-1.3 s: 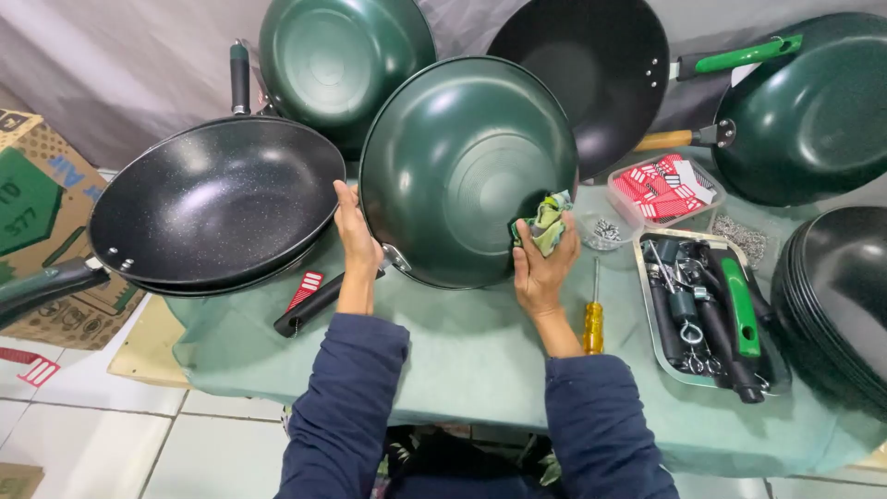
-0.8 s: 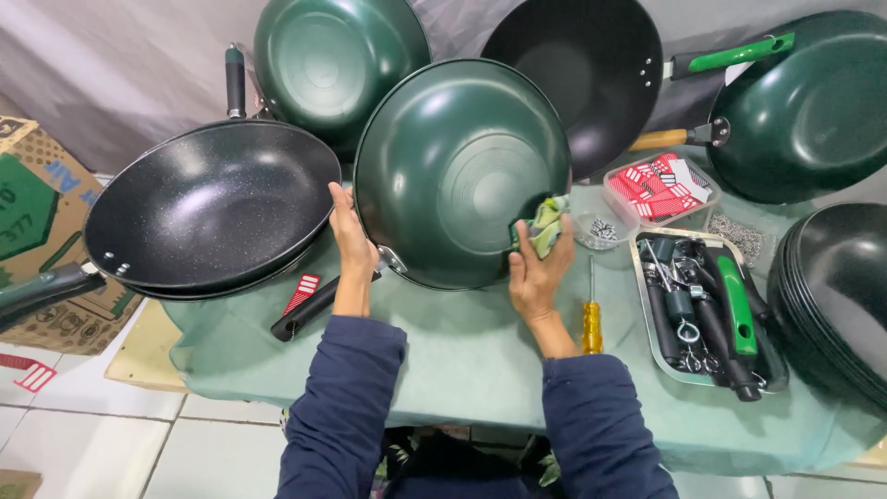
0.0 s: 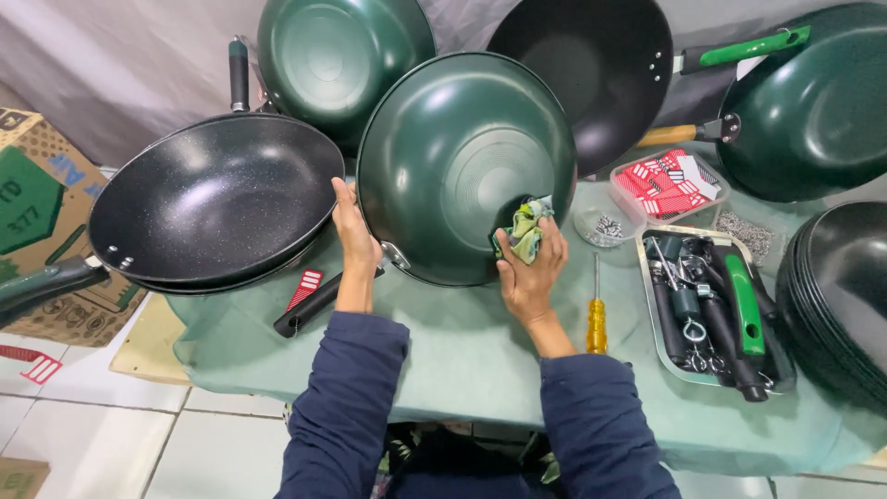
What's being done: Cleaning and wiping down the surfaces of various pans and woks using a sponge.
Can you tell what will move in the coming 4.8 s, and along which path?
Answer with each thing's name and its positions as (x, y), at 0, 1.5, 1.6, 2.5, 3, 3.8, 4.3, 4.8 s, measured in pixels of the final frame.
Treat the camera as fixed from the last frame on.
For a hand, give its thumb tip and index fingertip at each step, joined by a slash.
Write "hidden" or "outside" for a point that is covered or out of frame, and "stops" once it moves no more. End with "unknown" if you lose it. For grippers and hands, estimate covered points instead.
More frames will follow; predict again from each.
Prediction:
green patterned wiping cloth: (525, 229) (451, 247) (433, 246) (425, 288) (574, 224) (528, 161) (485, 103) (427, 152)
left hand: (333, 179)/(372, 189) (341, 176)/(363, 170) (341, 175)/(364, 167) (342, 175)/(367, 167) (342, 175)/(367, 165) (332, 173)/(372, 181) stops
right hand: (498, 265)/(496, 233) (435, 278)/(428, 264) (423, 277)/(415, 262) (462, 290)/(434, 286) (549, 242)/(564, 216) (493, 194)/(495, 164) (457, 142)/(453, 113) (413, 184)/(411, 152)

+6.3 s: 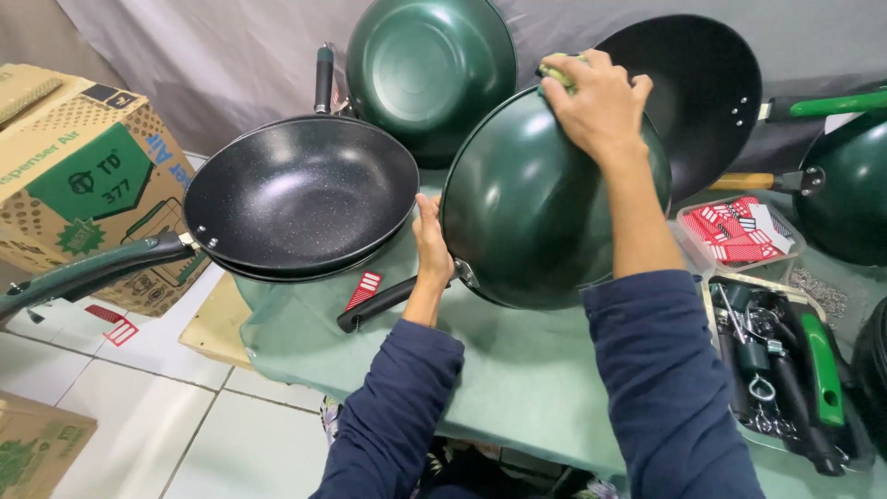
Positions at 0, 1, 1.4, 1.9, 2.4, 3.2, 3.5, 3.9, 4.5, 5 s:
green patterned wiping cloth: (560, 73) (653, 120) (682, 186) (559, 204) (664, 208) (623, 189) (553, 203) (542, 212) (597, 252) (581, 221)
left hand: (420, 197)/(460, 198) (445, 197)/(454, 204) (442, 195)/(451, 200) (438, 195)/(446, 202) (435, 195)/(442, 201) (432, 195)/(439, 203) stops
right hand: (548, 80)/(543, 64) (638, 138)/(656, 106) (689, 202)/(697, 184) (540, 246)/(535, 224) (666, 229)/(678, 207) (601, 218)/(610, 194) (532, 245)/(532, 219) (529, 252)/(531, 231) (608, 230)/(612, 216) (559, 234)/(574, 206)

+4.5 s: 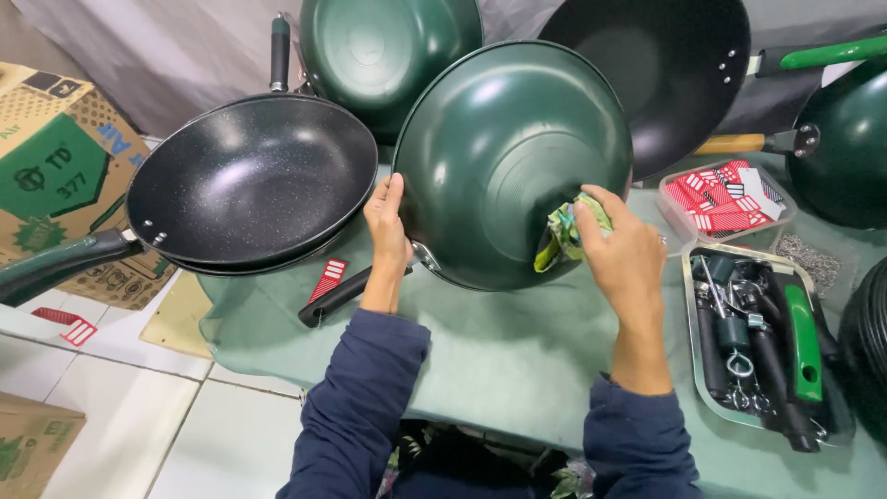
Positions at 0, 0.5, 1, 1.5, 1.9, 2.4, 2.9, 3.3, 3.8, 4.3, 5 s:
green wok with black handle: (513, 165) (509, 168) (511, 167) (510, 167) (509, 167) (508, 167) (512, 166) (522, 166) (532, 169) stops
green patterned wiping cloth: (568, 230) (546, 199) (547, 197) (533, 204) (521, 202) (583, 177) (575, 182) (597, 173) (544, 189) (546, 183) (504, 200)
left hand: (395, 178)/(403, 186) (394, 179)/(402, 187) (396, 179)/(404, 186) (395, 179)/(403, 186) (396, 177)/(403, 186) (396, 177)/(405, 187) (399, 174)/(408, 186) (404, 176)/(413, 188) (412, 174)/(423, 188) (417, 172)/(427, 183) (418, 167)/(428, 179)
right hand: (577, 207)/(584, 190) (523, 213)/(537, 182) (546, 208)/(553, 181) (516, 222)/(529, 203) (515, 229)/(514, 208) (565, 207)/(580, 166) (560, 200)/(566, 177) (580, 196)/(585, 174) (529, 215)/(529, 191) (532, 212)/(525, 190) (501, 228)/(486, 212)

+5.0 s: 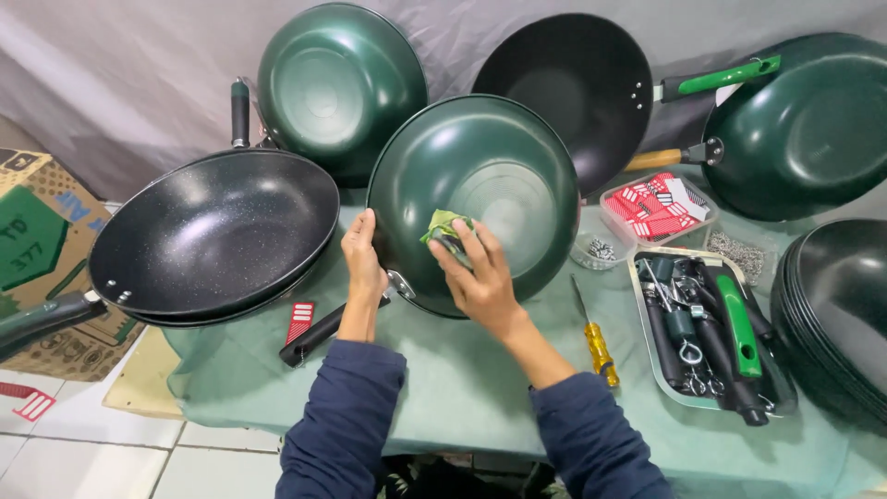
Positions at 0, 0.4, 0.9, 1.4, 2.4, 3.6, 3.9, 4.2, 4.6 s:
green patterned wiping cloth: (446, 231) (558, 189) (543, 228) (503, 255) (433, 307) (569, 256) (595, 199) (539, 167) (583, 142)
right hand: (448, 258)/(430, 244) (547, 207)/(551, 182) (534, 248)/(539, 227) (497, 277)/(498, 257) (427, 327)/(417, 324) (550, 272)/(577, 247) (596, 202)/(613, 180) (527, 189)/(541, 155) (574, 151)/(590, 123)

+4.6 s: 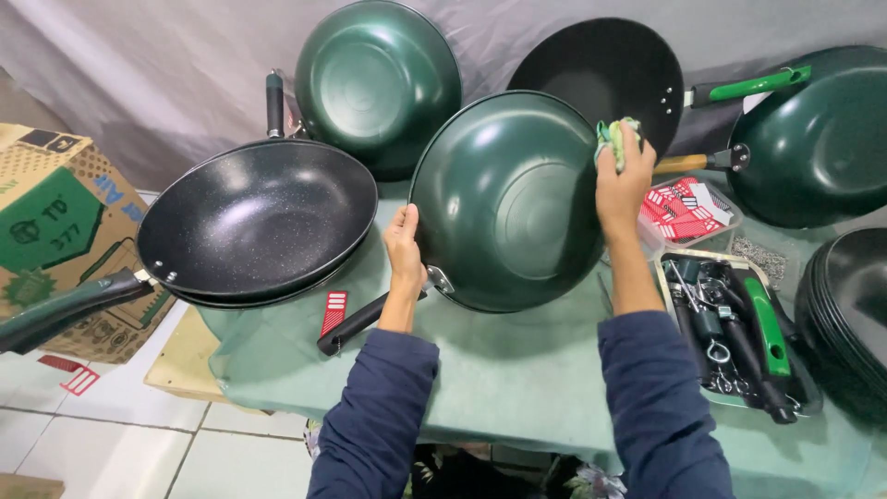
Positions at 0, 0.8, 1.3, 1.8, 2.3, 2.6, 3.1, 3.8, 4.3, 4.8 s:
green patterned wiping cloth: (615, 141) (394, 193) (417, 182) (516, 160) (511, 200) (505, 192) (535, 113) (590, 111) (622, 220) (603, 236)
left hand: (410, 209)/(420, 216) (374, 202)/(412, 194) (369, 209)/(417, 214) (369, 205)/(421, 210) (372, 202)/(420, 210) (372, 203)/(421, 212) (378, 207)/(419, 203) (384, 210)/(425, 210) (385, 199)/(432, 211) (382, 200)/(421, 218)
right hand: (606, 150)/(623, 123) (404, 224)/(382, 205) (422, 213)/(402, 196) (509, 185)/(507, 160) (510, 224)/(506, 208) (497, 223)/(497, 197) (524, 133)/(530, 98) (586, 121)/(589, 96) (605, 235)/(629, 210) (585, 256)/(605, 234)

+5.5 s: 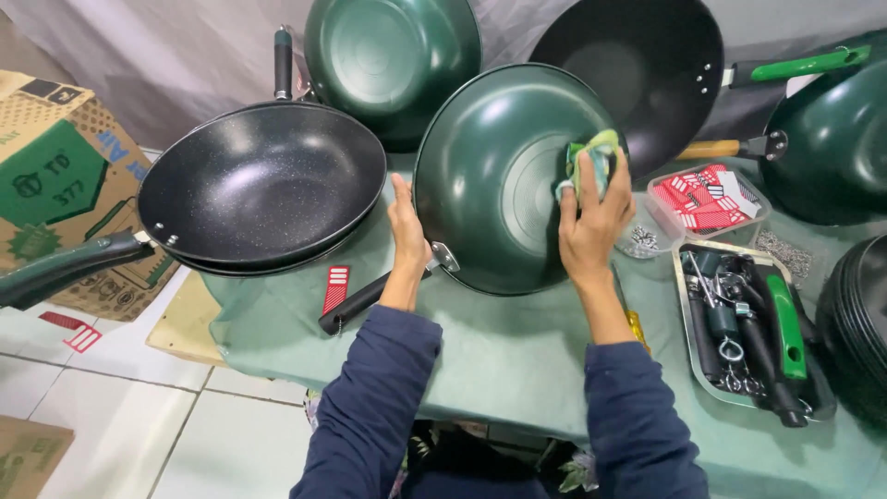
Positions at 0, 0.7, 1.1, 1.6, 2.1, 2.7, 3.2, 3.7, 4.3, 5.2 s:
green patterned wiping cloth: (590, 164) (469, 216) (448, 176) (427, 175) (476, 299) (518, 296) (541, 274) (592, 251) (633, 145) (563, 59)
right hand: (567, 188)/(579, 158) (457, 238)/(446, 232) (440, 208)/(427, 198) (420, 199)/(412, 196) (483, 310)/(475, 304) (518, 316)/(514, 302) (520, 291)/(526, 293) (572, 271)/(571, 251) (620, 152)/(618, 134) (547, 83)/(534, 78)

